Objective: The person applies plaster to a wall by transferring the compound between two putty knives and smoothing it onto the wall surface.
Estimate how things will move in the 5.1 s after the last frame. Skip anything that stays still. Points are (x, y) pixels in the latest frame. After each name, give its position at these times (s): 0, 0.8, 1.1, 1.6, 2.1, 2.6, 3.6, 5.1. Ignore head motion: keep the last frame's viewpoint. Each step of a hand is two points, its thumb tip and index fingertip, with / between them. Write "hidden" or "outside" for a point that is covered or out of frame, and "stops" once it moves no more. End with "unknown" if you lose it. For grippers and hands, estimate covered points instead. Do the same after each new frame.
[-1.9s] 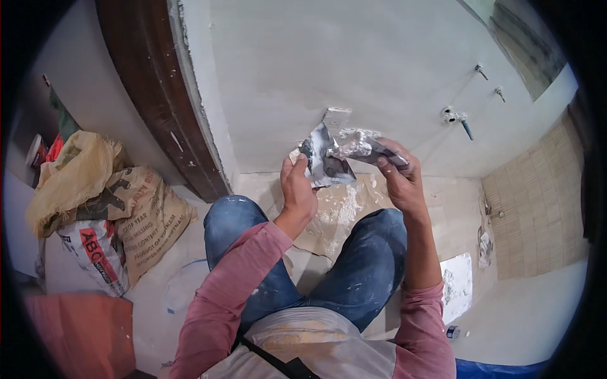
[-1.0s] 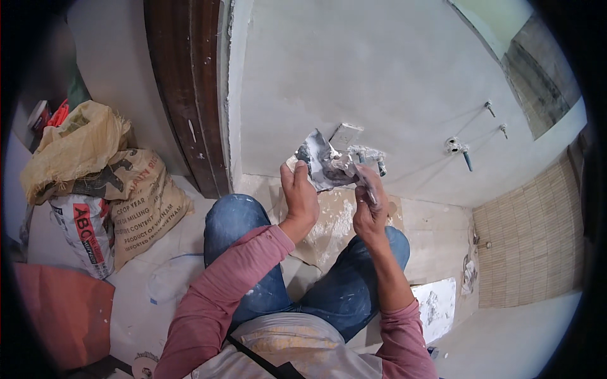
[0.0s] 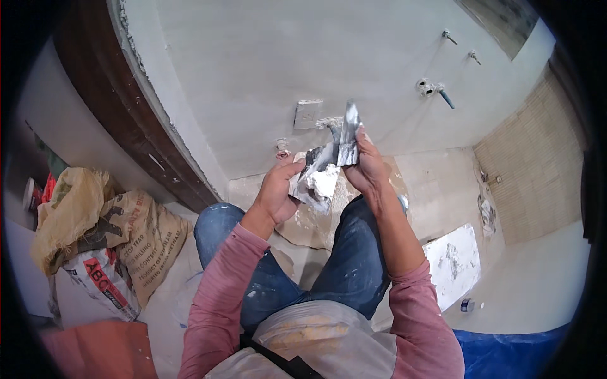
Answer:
metal putty knife with a lump of plaster: (315, 180) (285, 171) (285, 175) (256, 139) (261, 139) (262, 140) (274, 141) (271, 140)
plaster-smeared metal putty knife: (349, 135) (320, 165) (314, 174) (347, 115) outside outside outside outside
left hand: (298, 160)/(309, 152) (277, 153)/(287, 148) (283, 158)/(293, 153) (240, 137)/(248, 127) (243, 137)/(248, 129) (244, 138)/(249, 130) (255, 138)/(262, 129) (252, 136)/(257, 129)
right hand: (361, 126)/(346, 122) (347, 175)/(320, 169) (343, 187)/(313, 185) (354, 123)/(348, 115) outside outside outside outside

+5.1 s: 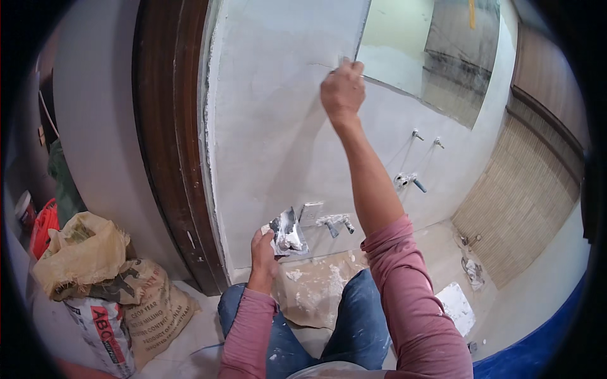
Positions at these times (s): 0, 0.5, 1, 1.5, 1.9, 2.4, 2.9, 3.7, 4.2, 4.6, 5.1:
plaster-smeared metal putty knife: (343, 64) (348, 57) (253, 58) (348, 73) (314, 63) (318, 71) (252, 89) (338, 77) (344, 85) (310, 74) (348, 112)
right hand: (334, 73)/(339, 67) (337, 68)/(344, 68) (262, 73)/(260, 60) (344, 87)/(350, 79) (310, 81)/(317, 69) (320, 88)/(319, 76) (260, 101)/(255, 90) (340, 96)/(345, 77) (342, 105)/(345, 82) (311, 92)/(320, 72) (344, 115)/(350, 104)

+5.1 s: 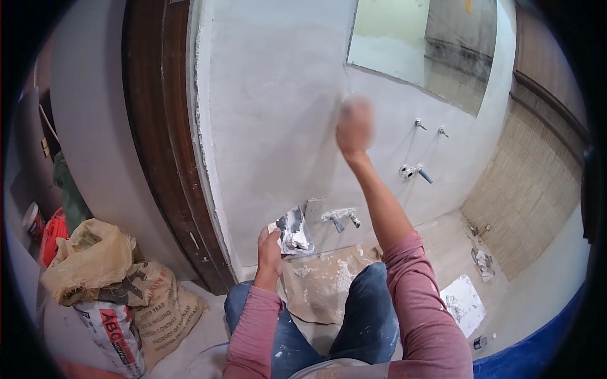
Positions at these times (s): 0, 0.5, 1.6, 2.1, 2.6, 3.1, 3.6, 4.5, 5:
plaster-smeared metal putty knife: (347, 104) (301, 103) (352, 85) (340, 72) (256, 98) (345, 83) (270, 143) (351, 110) (307, 85)
right hand: (343, 107)/(349, 96) (319, 116)/(314, 98) (344, 95)/(352, 93) (336, 88)/(345, 74) (264, 111)/(260, 92) (344, 96)/(347, 79) (285, 151)/(274, 134) (354, 119)/(348, 97) (310, 101)/(318, 89)

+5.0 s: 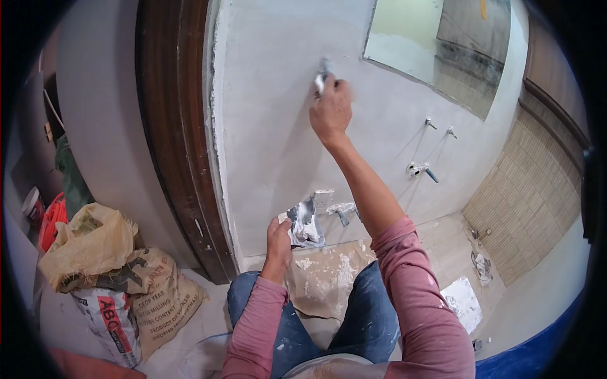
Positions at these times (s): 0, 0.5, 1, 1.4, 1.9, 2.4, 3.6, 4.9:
plaster-smeared metal putty knife: (323, 76) (341, 57) (272, 126) (260, 77) (326, 61) (276, 70) (267, 125) (300, 82)
right hand: (325, 93)/(333, 81) (332, 70)/(343, 60) (281, 131)/(263, 120) (277, 81)/(251, 85) (345, 66)/(322, 55) (291, 84)/(268, 67) (279, 138)/(257, 129) (315, 93)/(288, 88)

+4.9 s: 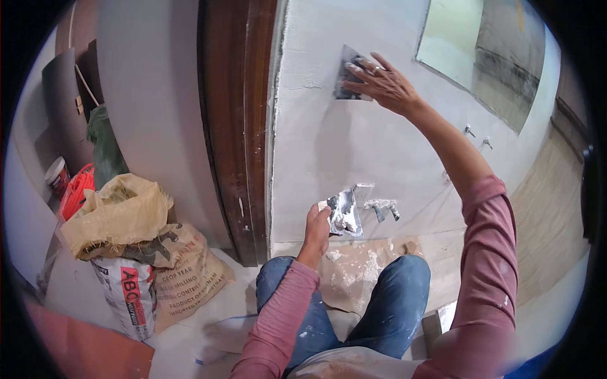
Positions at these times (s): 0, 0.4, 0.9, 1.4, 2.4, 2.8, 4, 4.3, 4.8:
plaster-smeared metal putty knife: (353, 76) (299, 70) (367, 85) (331, 10) (359, 19) (340, 141) (369, 198) (356, 233) (390, 215)
left hand: (327, 207)/(331, 203) (329, 208)/(332, 204) (327, 207)/(331, 204) (328, 209)/(332, 205) (331, 209)/(335, 205) (329, 210)/(333, 206) (316, 209)/(318, 203) (322, 213)/(327, 206) (331, 218)/(337, 211)
right hand: (366, 89)/(341, 81) (312, 86)/(291, 78) (378, 99)/(357, 90) (355, 23)/(340, 9) (373, 29)/(364, 12) (352, 144)/(335, 133) (367, 211)/(365, 191) (363, 247)/(352, 231) (388, 229)/(387, 215)

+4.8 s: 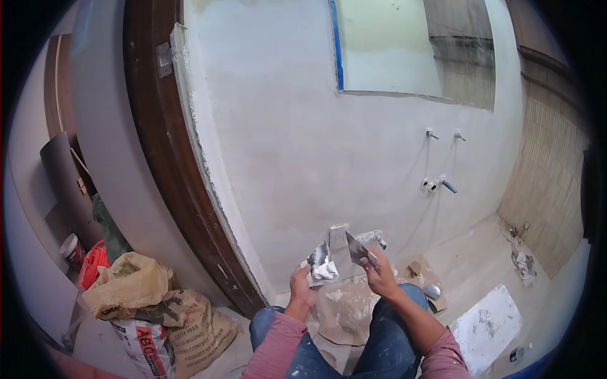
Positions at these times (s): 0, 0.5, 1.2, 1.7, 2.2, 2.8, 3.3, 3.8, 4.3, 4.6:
metal putty knife with a lump of plaster: (321, 264) (318, 267) (323, 270) (324, 271) (326, 273) (327, 274) (332, 293) (331, 293) (294, 262) (294, 260)
plaster-smeared metal putty knife: (359, 251) (354, 261) (393, 244) (392, 245) (392, 245) (393, 237) (354, 285) (348, 292) (376, 273) (361, 240)
left hand: (309, 265)/(315, 257) (307, 266)/(314, 258) (312, 266)/(321, 260) (312, 266)/(321, 260) (314, 267)/(322, 261) (316, 267)/(324, 261) (329, 277)/(336, 272) (331, 281)/(338, 276) (282, 260)/(285, 254) (279, 259)/(282, 252)
right hand: (361, 264)/(356, 252) (363, 265)/(361, 264) (403, 237)/(394, 238) (403, 239)/(396, 241) (402, 240)/(396, 241) (398, 240)/(395, 235) (370, 291)/(352, 291) (368, 295)/(347, 296) (378, 278)/(366, 272) (371, 237)/(363, 244)

